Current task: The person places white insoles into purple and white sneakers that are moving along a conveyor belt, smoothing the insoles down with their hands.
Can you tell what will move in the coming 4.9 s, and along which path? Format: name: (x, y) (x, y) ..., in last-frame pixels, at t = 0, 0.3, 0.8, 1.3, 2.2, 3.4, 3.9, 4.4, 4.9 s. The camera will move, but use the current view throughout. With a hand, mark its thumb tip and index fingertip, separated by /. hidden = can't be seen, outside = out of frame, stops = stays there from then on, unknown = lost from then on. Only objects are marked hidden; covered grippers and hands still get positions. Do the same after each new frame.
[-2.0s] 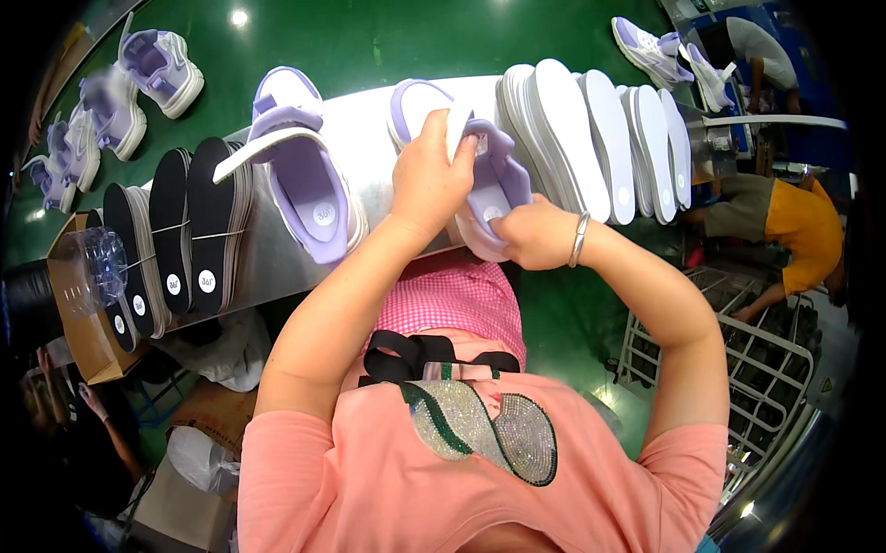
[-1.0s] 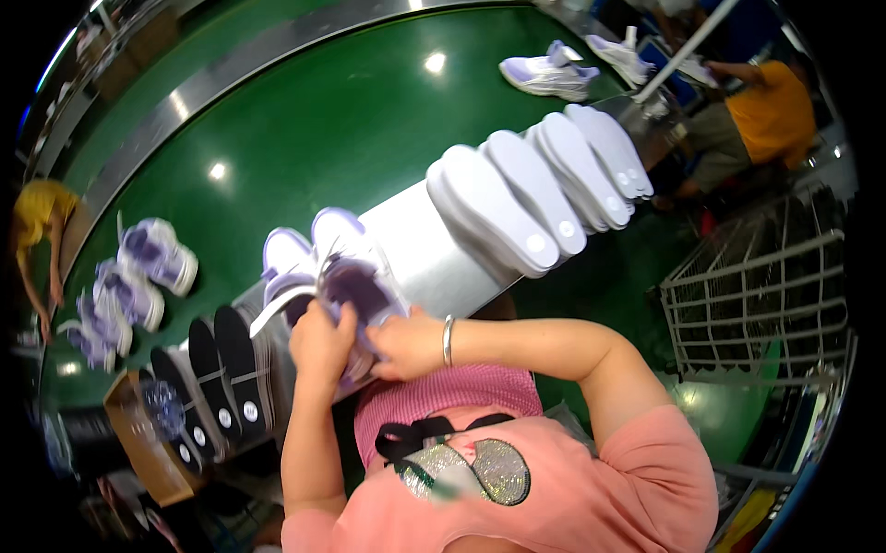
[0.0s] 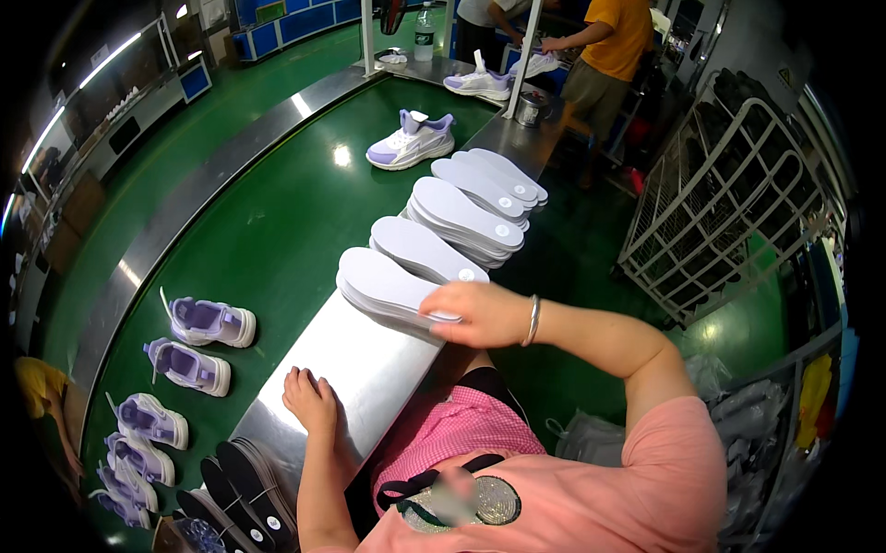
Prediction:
purple and white sneaker: (411, 142) (411, 142) (411, 142) (411, 142) (329, 144) (314, 388) (306, 386) (304, 404) (316, 388)
purple and white sneaker: (478, 83) (478, 83) (478, 83) (478, 83) (338, 122) (318, 377) stops
white insole: (395, 286) (395, 286) (395, 286) (395, 286) (395, 286) (395, 286) (395, 286) (395, 286) (391, 265)
left hand: (321, 382)/(305, 372) (319, 380)/(306, 372) (321, 387)/(306, 376) (330, 399)/(310, 384) (331, 395)/(312, 382) (294, 374)/(284, 367) (283, 371)/(280, 371) (283, 391)/(280, 389) (302, 383)/(294, 382)
right hand: (440, 331)/(426, 314) (473, 213)/(466, 210) (506, 152)/(499, 153) (467, 126)/(465, 118) (362, 149)/(369, 140) (685, 469)/(676, 465) unknown

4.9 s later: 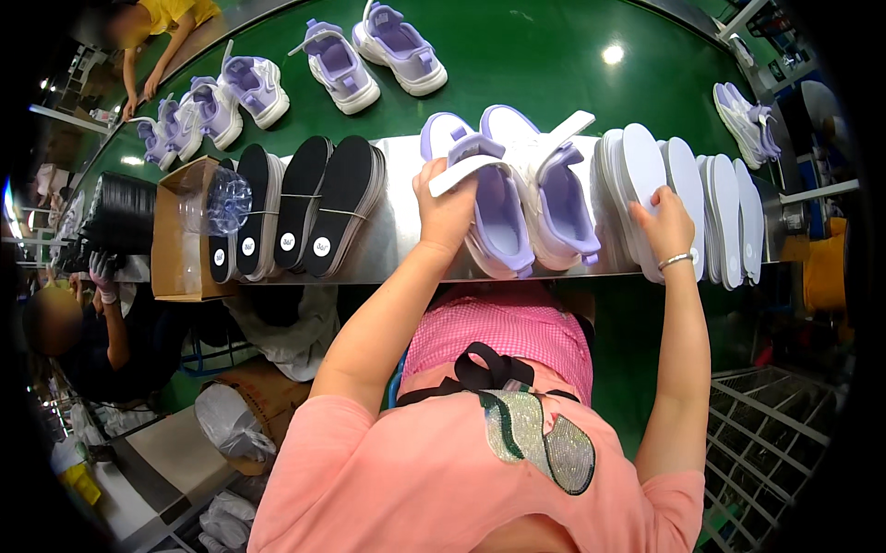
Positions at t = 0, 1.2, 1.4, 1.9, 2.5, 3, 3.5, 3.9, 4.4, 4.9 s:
purple and white sneaker: (482, 194) (504, 201) (499, 202) (495, 198) (496, 203) (493, 212) (503, 201) (447, 176) stops
purple and white sneaker: (543, 187) (543, 187) (543, 187) (543, 187) (543, 187) (543, 187) (543, 187) (560, 172) (576, 190) (567, 198)
white insole: (645, 180) (532, 240) (519, 223) hidden hidden (515, 242) (481, 220) (453, 202) stops
white insole: (685, 194) (685, 194) (685, 194) (685, 194) (685, 194) (685, 194) (685, 194) (685, 194) (683, 192) (687, 234)
left hand: (471, 175)/(463, 167) (498, 204)/(492, 187) (500, 206)/(494, 185) (498, 214)/(487, 183) (497, 212)/(485, 184) (483, 234)/(475, 201) (496, 207)/(486, 181) (438, 152)/(388, 121) (565, 171)/(542, 130) (560, 163)/(543, 162)
right hand: (637, 209)/(658, 205) (551, 270)/(569, 252) (539, 249)/(544, 248) (514, 251)/(513, 247) (543, 270)/(538, 264) (565, 219)/(554, 190) (551, 286)/(546, 276) (585, 237)/(591, 217) (680, 205)/(698, 199) (685, 228)/(678, 244)

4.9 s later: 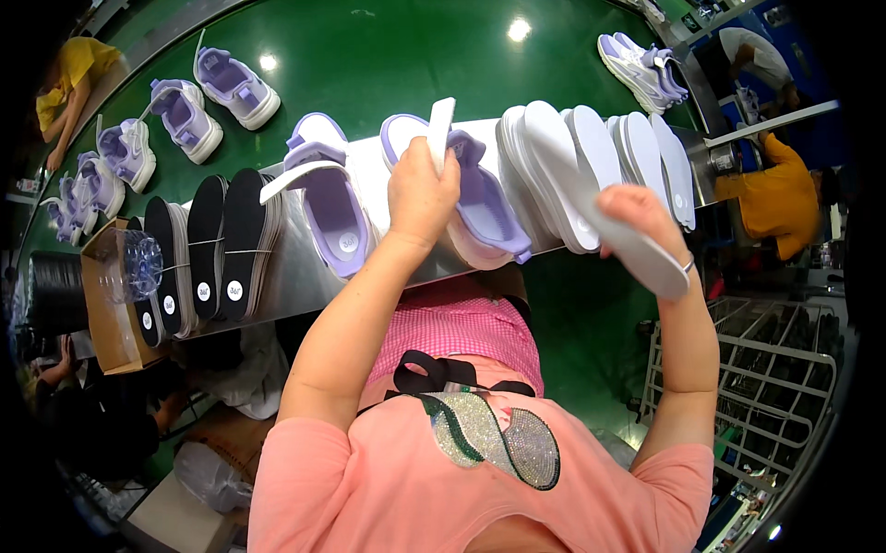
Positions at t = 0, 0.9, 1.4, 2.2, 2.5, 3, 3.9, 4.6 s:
purple and white sneaker: (461, 194) (466, 197) (467, 195) (474, 196) (465, 209) (475, 198) (412, 186) (463, 198)
white insole: (604, 205) (489, 210) hidden hidden (488, 229) (494, 220) hidden hidden
left hand: (451, 156)/(433, 158) (461, 181)/(448, 178) (463, 183)/(450, 178) (469, 182)/(459, 176) (441, 207)/(432, 197) (466, 167)/(465, 172) (518, 207)/(472, 156) (112, 282)/(93, 280)
right hand: (600, 198)/(595, 216) (504, 244)/(515, 241) (478, 237)/(490, 238) (517, 264)/(517, 260) (523, 215)/(510, 193) (501, 269)/(505, 258) (536, 184)/(534, 185) (506, 276)/(501, 240)

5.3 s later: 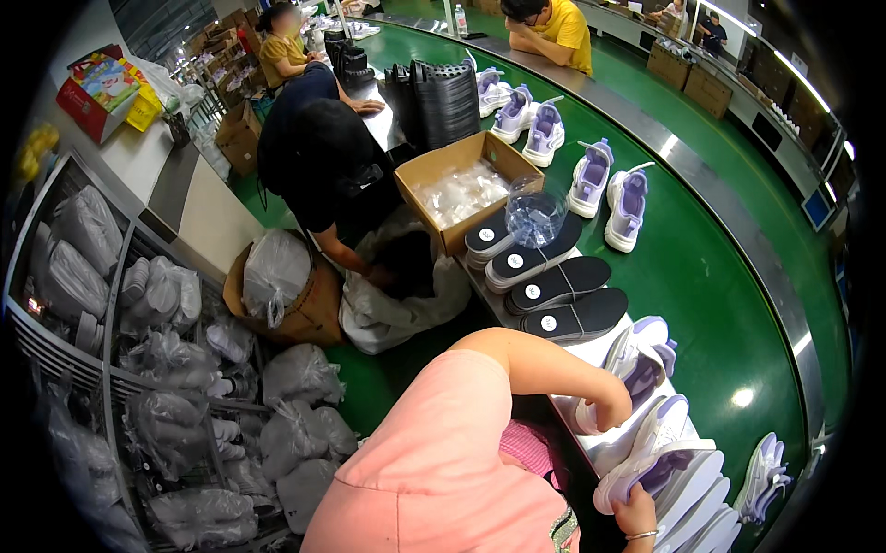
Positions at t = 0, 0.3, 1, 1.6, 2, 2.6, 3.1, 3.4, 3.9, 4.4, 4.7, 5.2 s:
purple and white sneaker: (630, 371) (629, 415) (639, 416) (642, 418) (641, 418) (642, 419) (642, 417) (636, 422) (633, 422) (631, 422) (630, 426) (687, 308)
purple and white sneaker: (651, 453) (654, 461) (670, 451) (665, 459) (665, 459) (665, 459) (665, 459) (665, 459) (656, 462) (669, 442) (671, 446) (712, 331)
left hand: (601, 424)/(604, 423) (585, 464)/(582, 458) (626, 443)/(638, 416) (623, 438)/(637, 403) (627, 438)/(637, 406) unknown
right hand: (615, 503)/(628, 488) (614, 503)/(626, 487) (602, 485)/(625, 461) (594, 468)/(607, 463) (587, 472)/(611, 450) (593, 470)/(609, 460) (591, 470)/(610, 449) (637, 503)/(648, 487) (616, 503)/(624, 493) (626, 465)/(628, 472) (627, 456)/(633, 471) (724, 339)/(725, 345)

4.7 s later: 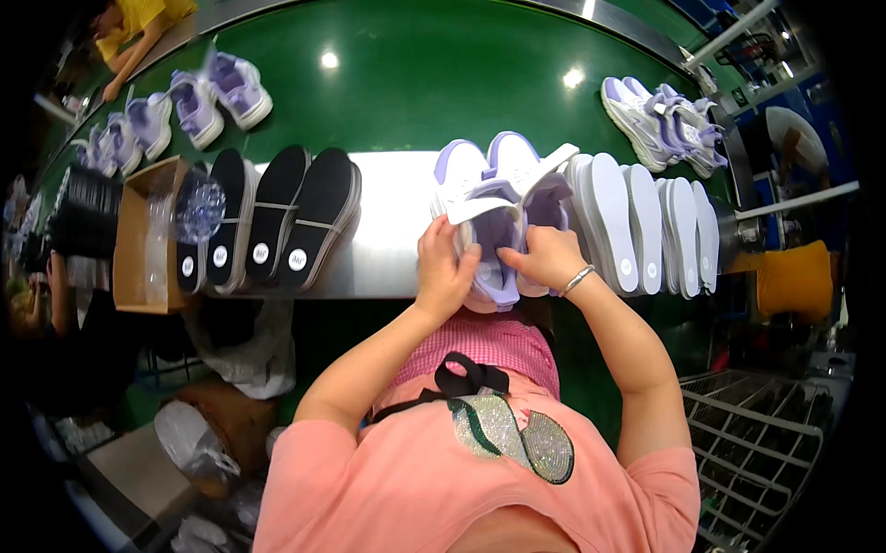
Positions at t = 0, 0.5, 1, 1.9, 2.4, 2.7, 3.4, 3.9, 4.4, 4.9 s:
purple and white sneaker: (478, 221) (410, 80) (369, 88) stops
purple and white sneaker: (533, 200) (455, 73) (431, 73) stops
purple and white sneaker: (638, 124) (638, 124) (626, 120) (493, 68) (478, 236) (487, 242) (476, 234) stops
purple and white sneaker: (663, 118) (663, 118) (649, 102) (556, 63) (532, 200) (537, 209) stops
white insole: (613, 218) (613, 218) (613, 218) (613, 218) (613, 218) (613, 201) (614, 176) (562, 282) hidden hidden
left hand: (474, 250)/(453, 218) (405, 227)/(407, 220) (408, 241)/(410, 234) (438, 203)/(412, 167) (489, 271)/(445, 225) (475, 226)/(462, 195) (483, 206)/(471, 190) (478, 201)/(468, 192) (487, 214)/(477, 200) (490, 212)/(481, 193)
right hand: (501, 256)/(527, 254) (469, 68)/(480, 70) (657, 136)/(663, 131) (554, 111)/(558, 90) (525, 255)/(535, 253) (606, 225)/(617, 223) (629, 229)/(633, 223) (538, 305)/(538, 298) (505, 264)/(512, 253) (509, 262)/(512, 257)

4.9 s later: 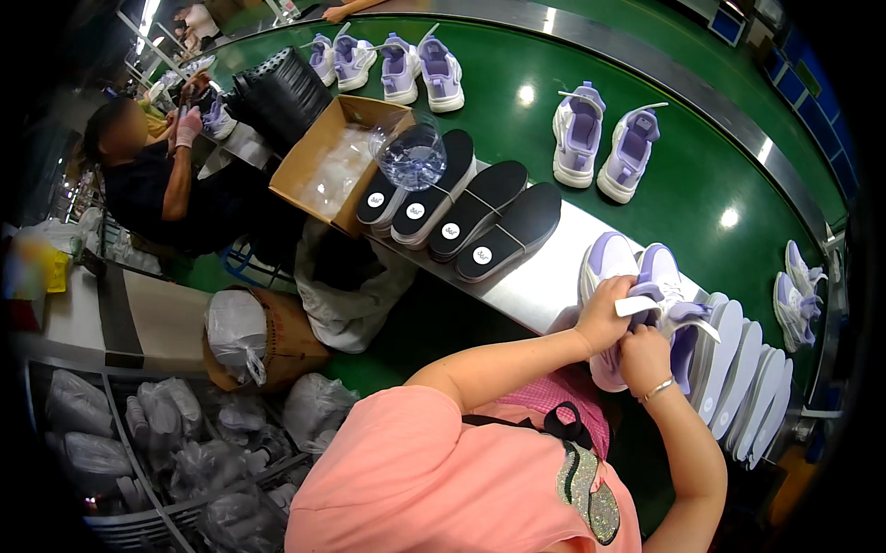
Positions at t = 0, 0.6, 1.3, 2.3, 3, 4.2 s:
purple and white sneaker: (616, 307) (616, 309) (623, 313) (614, 273) stops
purple and white sneaker: (673, 304) (673, 304) (673, 304) (667, 334) (664, 345) (656, 338)
white insole: (738, 376) (738, 376) (738, 376) (738, 371) (682, 423) hidden
left hand: (635, 301)/(636, 281) (629, 316)/(633, 286) (636, 306)/(637, 282) (672, 301)/(676, 281) (670, 319)/(671, 299) (667, 325)/(670, 307)
right hand: (624, 350)/(628, 347) (607, 345)/(605, 328) (611, 380)/(613, 379) (732, 378)/(746, 380) (680, 406)/(672, 421) (640, 368)/(642, 374)

